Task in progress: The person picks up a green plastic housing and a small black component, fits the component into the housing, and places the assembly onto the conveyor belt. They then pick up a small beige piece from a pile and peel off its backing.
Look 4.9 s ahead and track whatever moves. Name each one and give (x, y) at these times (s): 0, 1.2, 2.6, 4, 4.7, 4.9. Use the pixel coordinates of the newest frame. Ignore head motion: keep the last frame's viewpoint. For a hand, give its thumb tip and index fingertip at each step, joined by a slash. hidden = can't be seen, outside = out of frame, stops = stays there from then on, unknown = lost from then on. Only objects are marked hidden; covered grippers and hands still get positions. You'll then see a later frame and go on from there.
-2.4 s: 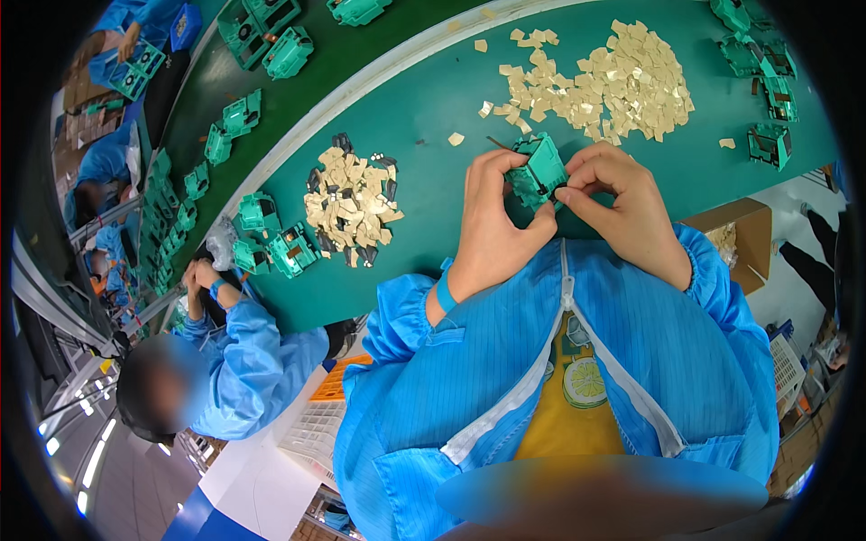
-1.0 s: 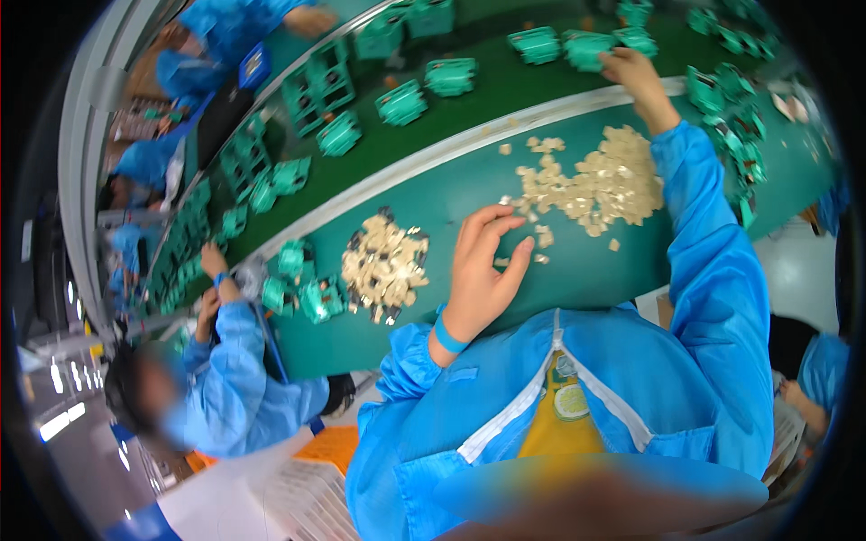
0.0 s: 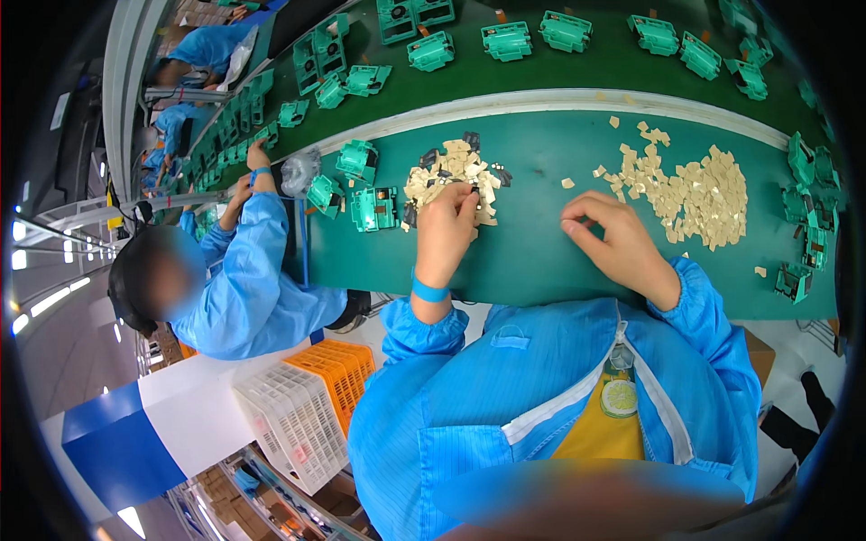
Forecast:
small black component: (475, 191) (644, 224) (663, 221) (673, 185) (643, 175) (631, 171)
left hand: (475, 197)/(469, 191) (629, 225)/(637, 218) (656, 219)/(658, 209) (641, 204)/(642, 198) (628, 201)/(635, 187) (588, 194)/(590, 185)
right hand: (571, 226)/(572, 222) (652, 234)/(648, 228) (666, 235)/(667, 232) (673, 187)/(674, 197) (735, 39)/(730, 3) (735, 43)/(730, 2)

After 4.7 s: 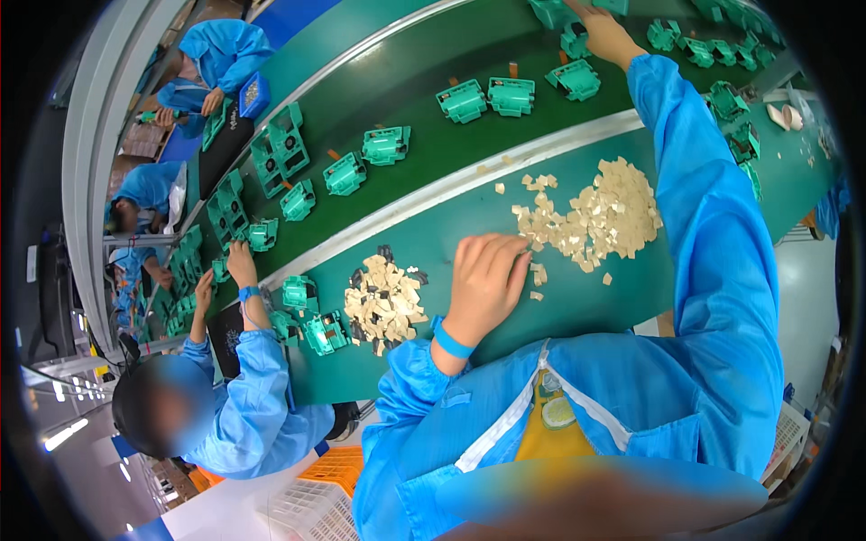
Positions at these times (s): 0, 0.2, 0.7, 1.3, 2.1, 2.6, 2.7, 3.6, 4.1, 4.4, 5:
green plastic housing: (576, 41) (569, 33) (557, 293) (561, 289) (562, 288) (563, 284) (563, 284) (568, 282) (565, 276) stops
small black component: (533, 224) (520, 227) (491, 235) (598, 291) (592, 297) (592, 297) (592, 298) (594, 291) (582, 298) (576, 301) (570, 300)
left hand: (525, 256)/(523, 244) (489, 267)/(486, 259) (510, 295)/(507, 285) (561, 315)/(576, 276) (570, 312)/(578, 278) (571, 310)/(578, 278) (572, 310)/(579, 278) (577, 315)/(577, 272) (566, 318)/(563, 270) (559, 316)/(557, 272) (553, 313)/(552, 271)
right hand: (584, 30)/outside (582, 37)/outside (552, 260)/(513, 237) (593, 301)/(596, 300) (588, 302)/(596, 300) (588, 302)/(597, 301) (588, 302)/(597, 302) (594, 296)/(603, 295) (586, 301)/(588, 301) (581, 303)/(586, 302) (577, 305)/(583, 302)

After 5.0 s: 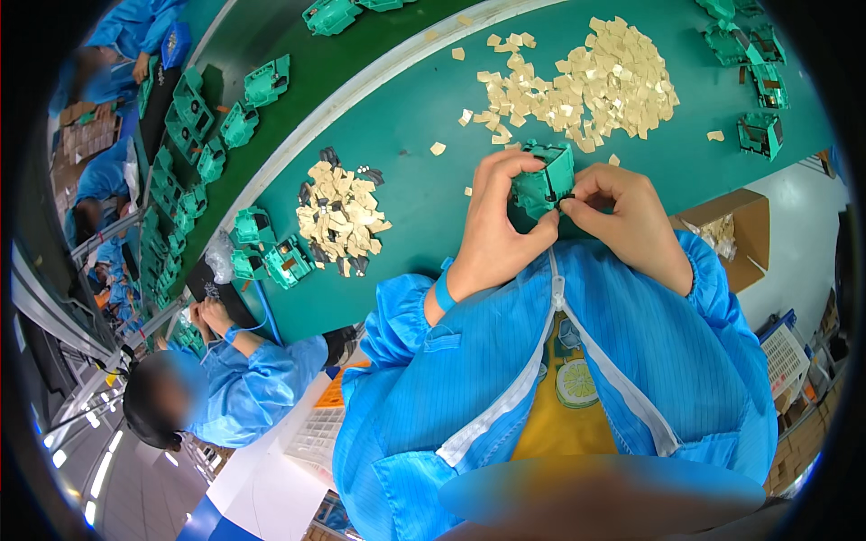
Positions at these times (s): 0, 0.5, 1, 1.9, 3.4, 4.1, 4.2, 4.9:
green plastic housing: (544, 180) (508, 102) outside outside stops
small black component: hidden hidden hidden (352, 195) (538, 165) (538, 167) (536, 168) (566, 141)
left hand: (539, 213)/(536, 163) (547, 185)/(527, 122) (362, 206)/(352, 200) (360, 202)/(352, 195) (521, 181)/(528, 168) (524, 178)/(526, 168) (523, 179)/(525, 168) (510, 129)/(506, 123)
right hand: (570, 207)/(577, 203) (564, 128)/(565, 93) outside (493, 194)/(489, 188) (543, 177)/(534, 170) (546, 174)/(541, 167) (544, 175)/(538, 169) (577, 147)/(565, 140)

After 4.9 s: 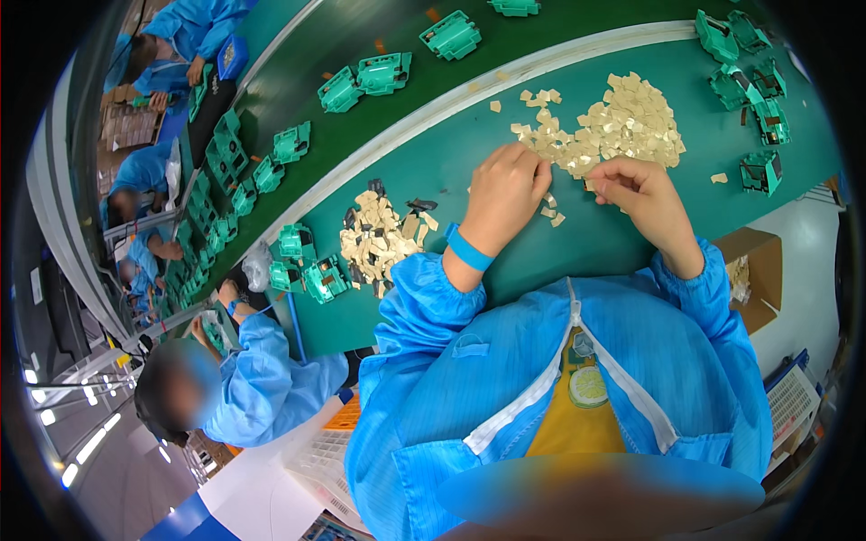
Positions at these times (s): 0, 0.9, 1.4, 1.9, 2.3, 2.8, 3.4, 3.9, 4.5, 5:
green plastic housing: hidden hidden hidden hidden hidden hidden hidden outside (575, 177) (575, 221)
small black component: (590, 181) (572, 177) (570, 195) (577, 196) (577, 199) (590, 185) (572, 158) (561, 74) (587, 120) (607, 161)
left hand: (542, 170)/(539, 164) (559, 182)/(554, 170) (558, 200)/(562, 192) (565, 205)/(565, 198) (567, 209)/(568, 203) (541, 175)/(540, 172) (552, 190)/(565, 158) (537, 185)/(531, 144) (482, 192)/(478, 171) (572, 259)/(586, 208)
right hand: (599, 186)/(589, 180) (576, 191)/(574, 184) (583, 204)/(576, 196) (590, 207)/(583, 199) (589, 210)/(584, 204) (599, 198)/(595, 193) (582, 182)/(578, 171) (564, 71)/(565, 65) (584, 172)/(508, 114) (612, 176)/(608, 156)

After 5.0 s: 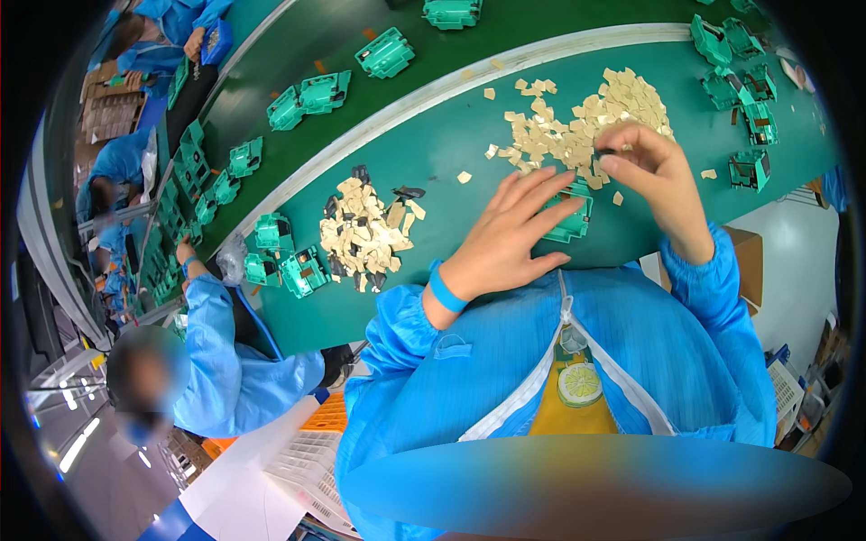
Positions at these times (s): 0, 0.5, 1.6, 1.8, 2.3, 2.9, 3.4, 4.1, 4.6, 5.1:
green plastic housing: (566, 212) (558, 202) (561, 200) (563, 200) (563, 201) (565, 201) (563, 199) (557, 203) (569, 195) (488, 20)
small black component: (599, 154) (595, 215) (585, 215) (586, 216) (592, 215) (591, 213) (578, 218) (568, 221) hidden hidden
left hand: (559, 251)/(576, 200) (563, 229)/(575, 185) (567, 225)/(578, 186) (568, 225)/(579, 186) (569, 226)/(578, 187) (573, 231)/(576, 182) (563, 237)/(562, 184) (550, 233)/(551, 184) (561, 230)/(558, 177) (508, 177)/(488, 144)
right hand: (604, 169)/(601, 149) (592, 218)/(605, 214) (584, 220)/(595, 218) (584, 221)/(595, 219) (586, 221)/(596, 219) (589, 217)/(598, 217) (585, 222)/(586, 222) (577, 226)/(578, 226) (588, 208)/(592, 186) (500, 7)/(500, 15)

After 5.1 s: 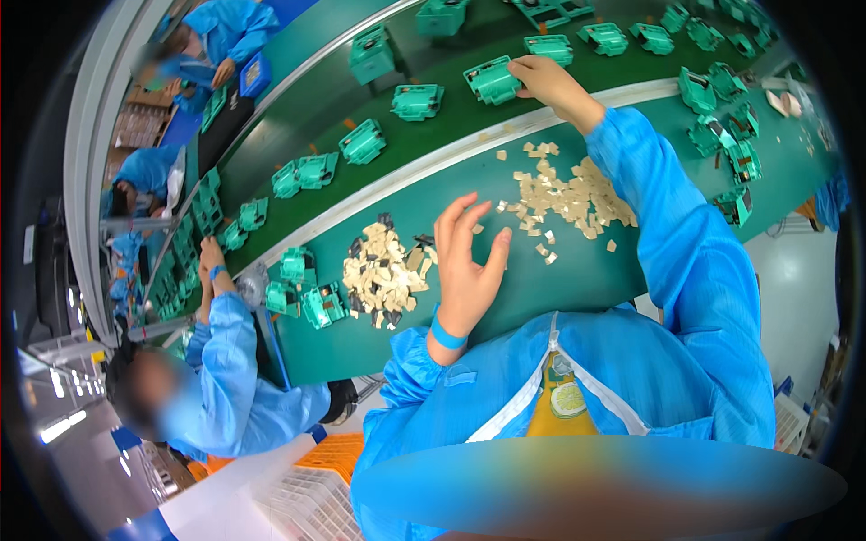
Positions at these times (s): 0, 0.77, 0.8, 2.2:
green plastic housing: (492, 81) (472, 85) stops
pile of beige backing papers: (575, 197) (629, 176) (631, 180) (599, 172)
left hand: (506, 236)/(488, 208) (616, 198)/(586, 153) (602, 184)/(575, 145) (571, 145)/(546, 123)
right hand: (504, 67)/(504, 72) (744, 267)/(738, 262) (744, 274)/(738, 269) (676, 328)/(672, 322)

